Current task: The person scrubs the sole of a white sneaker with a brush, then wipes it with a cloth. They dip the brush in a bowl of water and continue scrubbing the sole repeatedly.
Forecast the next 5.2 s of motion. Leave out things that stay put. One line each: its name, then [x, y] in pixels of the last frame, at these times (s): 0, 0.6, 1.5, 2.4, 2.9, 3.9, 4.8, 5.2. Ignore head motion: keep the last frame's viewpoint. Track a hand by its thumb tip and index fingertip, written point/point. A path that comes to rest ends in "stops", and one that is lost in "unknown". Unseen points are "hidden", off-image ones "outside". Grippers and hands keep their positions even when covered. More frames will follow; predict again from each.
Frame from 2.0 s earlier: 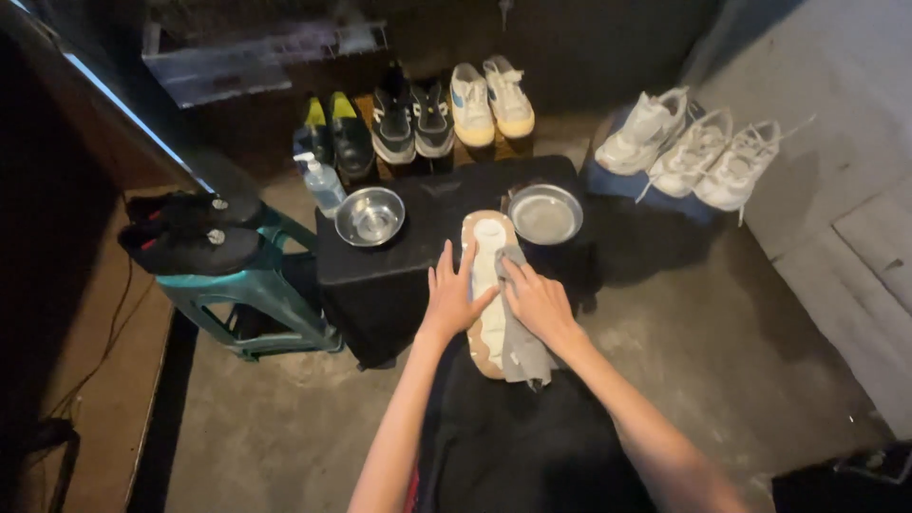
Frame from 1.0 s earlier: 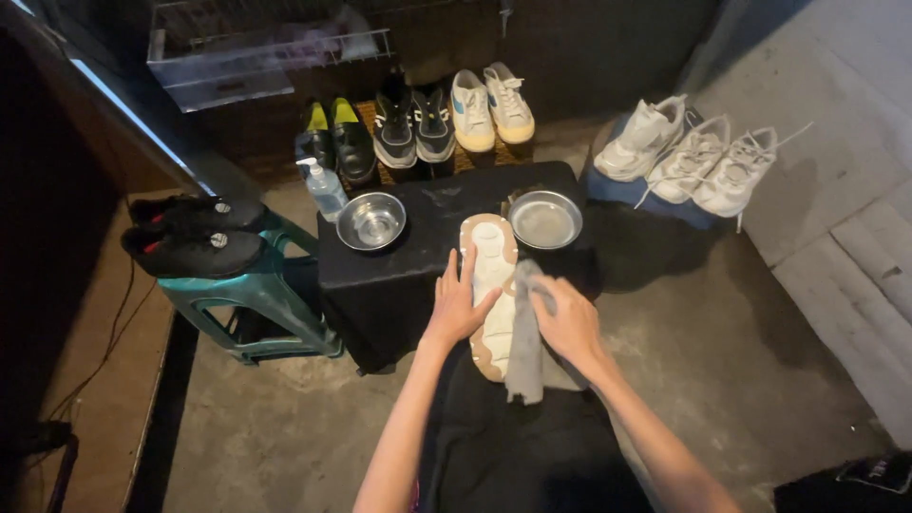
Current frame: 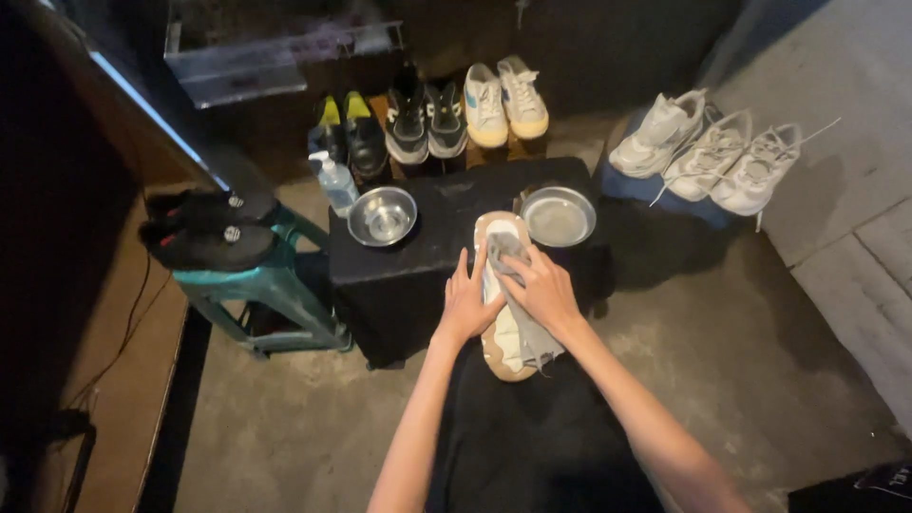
gray cloth: [524, 306] [536, 293] [532, 288] [531, 293] [526, 294] [515, 274] [512, 272] [502, 263]
left hand: [510, 294]/[486, 241] [516, 291]/[488, 242] [513, 290]/[488, 242] [512, 291]/[489, 244] [507, 291]/[486, 244] [508, 293]/[485, 246] [513, 302]/[471, 235] [510, 300]/[463, 229]
right hand: [499, 277]/[504, 262] [512, 244]/[521, 228] [511, 242]/[499, 233] [508, 249]/[520, 246] [503, 253]/[515, 242] [486, 220]/[488, 214] [492, 245]/[491, 240] [494, 262]/[477, 254]

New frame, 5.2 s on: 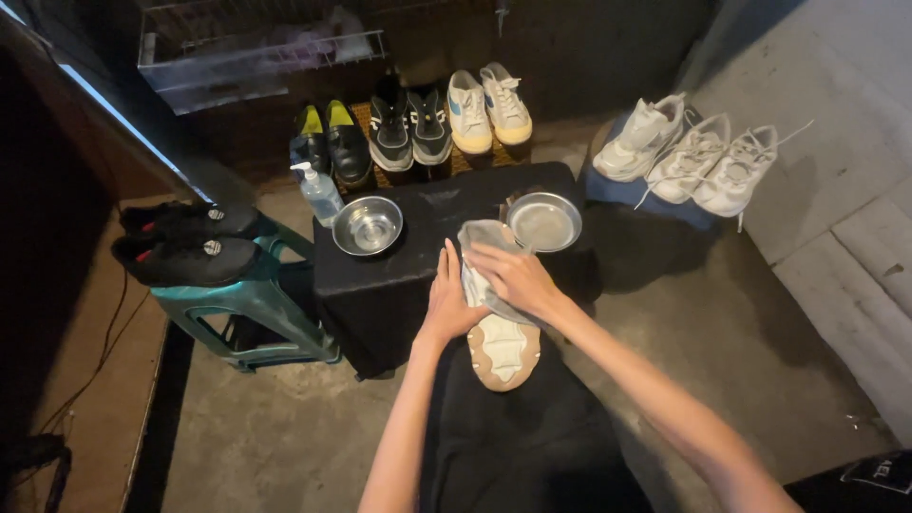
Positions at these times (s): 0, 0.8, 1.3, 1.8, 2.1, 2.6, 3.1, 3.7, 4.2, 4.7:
gray cloth: [490, 271] [495, 281] [504, 296] [507, 307] [514, 300] [507, 250] [538, 285] [491, 246] [515, 254] [504, 255]
left hand: [499, 308]/[449, 238] [497, 309]/[458, 233] [490, 305]/[496, 259] [488, 291]/[484, 292] [498, 278]/[504, 246] [491, 277]/[479, 239] [494, 277]/[483, 239] stops
right hand: [481, 269]/[464, 262] [494, 295]/[479, 284] [504, 322]/[496, 310] [511, 328]/[501, 310] [520, 311]/[509, 280] [506, 269]/[502, 248] [521, 239]/[517, 214] [494, 257]/[481, 241] [517, 261]/[507, 245] [507, 267]/[499, 247]

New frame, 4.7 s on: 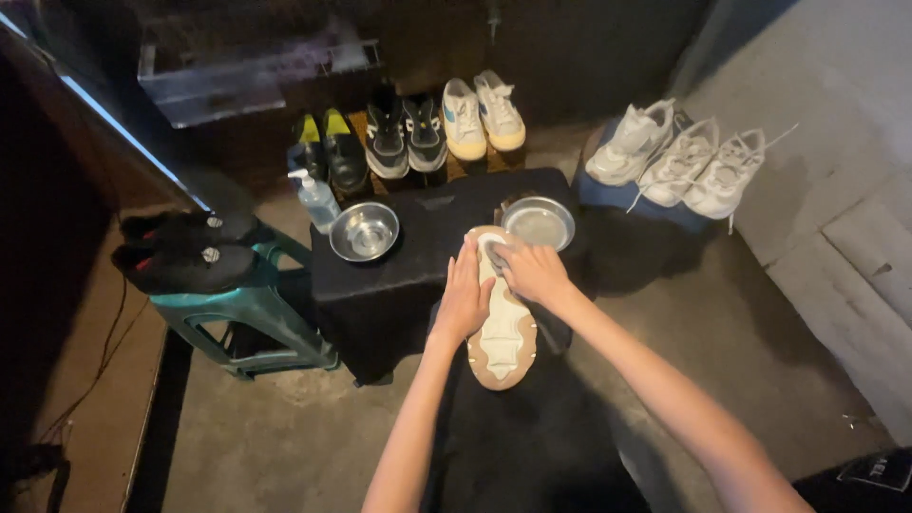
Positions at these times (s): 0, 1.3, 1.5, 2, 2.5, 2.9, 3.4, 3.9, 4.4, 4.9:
gray cloth: [500, 258] [499, 260] [502, 242] [515, 262] [511, 254] [506, 262] [497, 266] [499, 275] [500, 296] [508, 299]
left hand: [494, 279]/[473, 240] [491, 277]/[468, 237] [495, 281]/[475, 243] [494, 279]/[470, 239] [491, 281]/[466, 242] [492, 280]/[469, 240] [474, 276]/[463, 238] stops
right hand: [503, 269]/[495, 250] [492, 273]/[490, 254] [489, 254]/[486, 220] [517, 263]/[512, 251] [515, 262]/[502, 255] [504, 279]/[501, 259] [493, 293]/[478, 268] [500, 297]/[492, 273] [502, 320]/[484, 301] [519, 325]/[499, 302]

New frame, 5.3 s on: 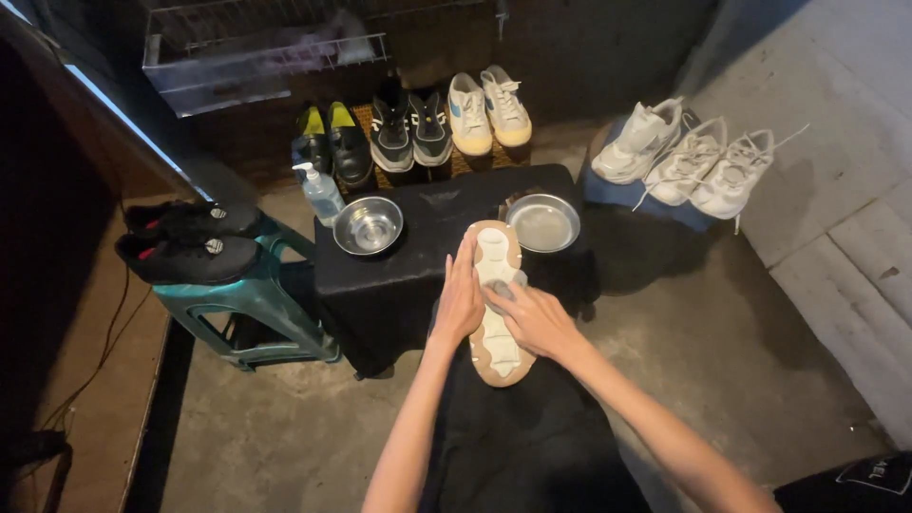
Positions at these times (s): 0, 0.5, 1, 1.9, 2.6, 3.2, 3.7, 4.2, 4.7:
white sneaker with tan-edged sole: [499, 304] [499, 304] [497, 303] [500, 304] [495, 306] [525, 309] [555, 309] [542, 310] [532, 309]
gray cloth: [502, 291] [502, 291] [509, 290] [500, 289] [517, 305] [556, 310] [581, 301] [551, 272] [545, 276]
left hand: [473, 271]/[468, 235] [474, 272]/[468, 236] [473, 271]/[466, 235] [475, 272]/[470, 235] [467, 272]/[467, 238] [508, 280]/[508, 247] [539, 279]/[542, 246] [522, 278]/[521, 246] [509, 277]/[506, 245]
right hand: [505, 317]/[485, 297] [507, 317]/[486, 296] [513, 318]/[495, 298] [504, 313]/[488, 296] [522, 327]/[507, 307] [554, 333]/[542, 316] [584, 328]/[565, 300] [544, 291]/[531, 264] [534, 295]/[525, 274]

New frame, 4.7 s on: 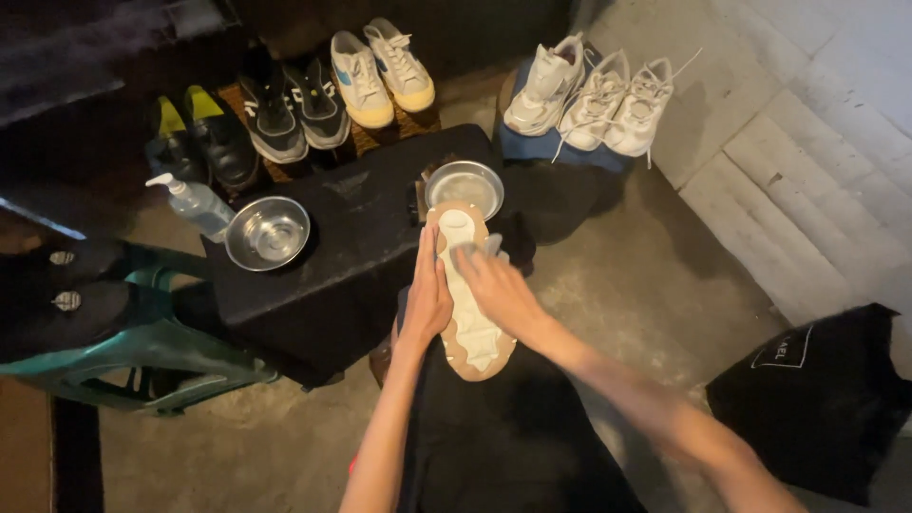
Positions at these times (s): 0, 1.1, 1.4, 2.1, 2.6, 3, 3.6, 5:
white sneaker with tan-edged sole: [469, 292] [462, 289] [462, 293] [461, 293] [462, 292] [460, 293] [454, 293] [451, 293]
gray cloth: [476, 252] [487, 281] [487, 260] [482, 267] [477, 260] [469, 253] [466, 251] [461, 265]
left hand: [438, 263]/[428, 229] [431, 262]/[424, 227] [432, 263]/[423, 228] [430, 264]/[423, 229] [432, 264]/[425, 228] [430, 264]/[423, 227] [422, 266]/[415, 230] [416, 267]/[409, 231]
right hand: [469, 275]/[455, 254] [477, 306]/[457, 287] [458, 273]/[448, 256] [466, 290]/[458, 278] [463, 283]/[450, 263] [460, 274]/[443, 254] [455, 275]/[437, 255] [468, 289]/[445, 273]

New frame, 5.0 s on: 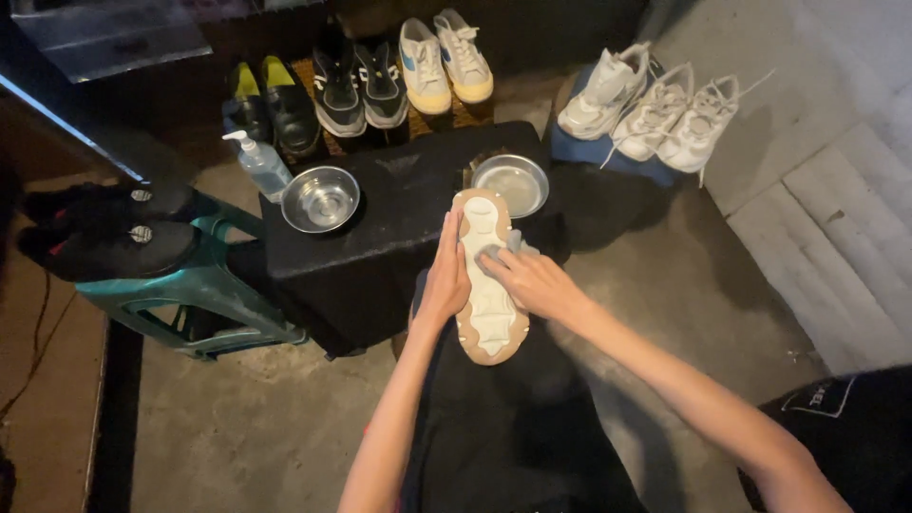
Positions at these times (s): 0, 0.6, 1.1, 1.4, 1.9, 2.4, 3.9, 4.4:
gray cloth: [500, 252] [502, 256] [509, 256] [506, 237] [517, 238] [509, 231] [515, 243] [525, 255]
left hand: [458, 247]/[456, 212] [456, 248]/[454, 211] [458, 246]/[456, 208] [460, 248]/[458, 211] [464, 246]/[464, 208] [466, 247]/[467, 208] [478, 247]/[476, 210] [475, 246]/[473, 210]
right hand: [504, 277]/[483, 258] [506, 277]/[486, 266] [492, 281]/[481, 264] [490, 254]/[476, 230] [498, 256]/[484, 231] [494, 250]/[483, 225] [512, 261]/[501, 241] [508, 274]/[502, 244]

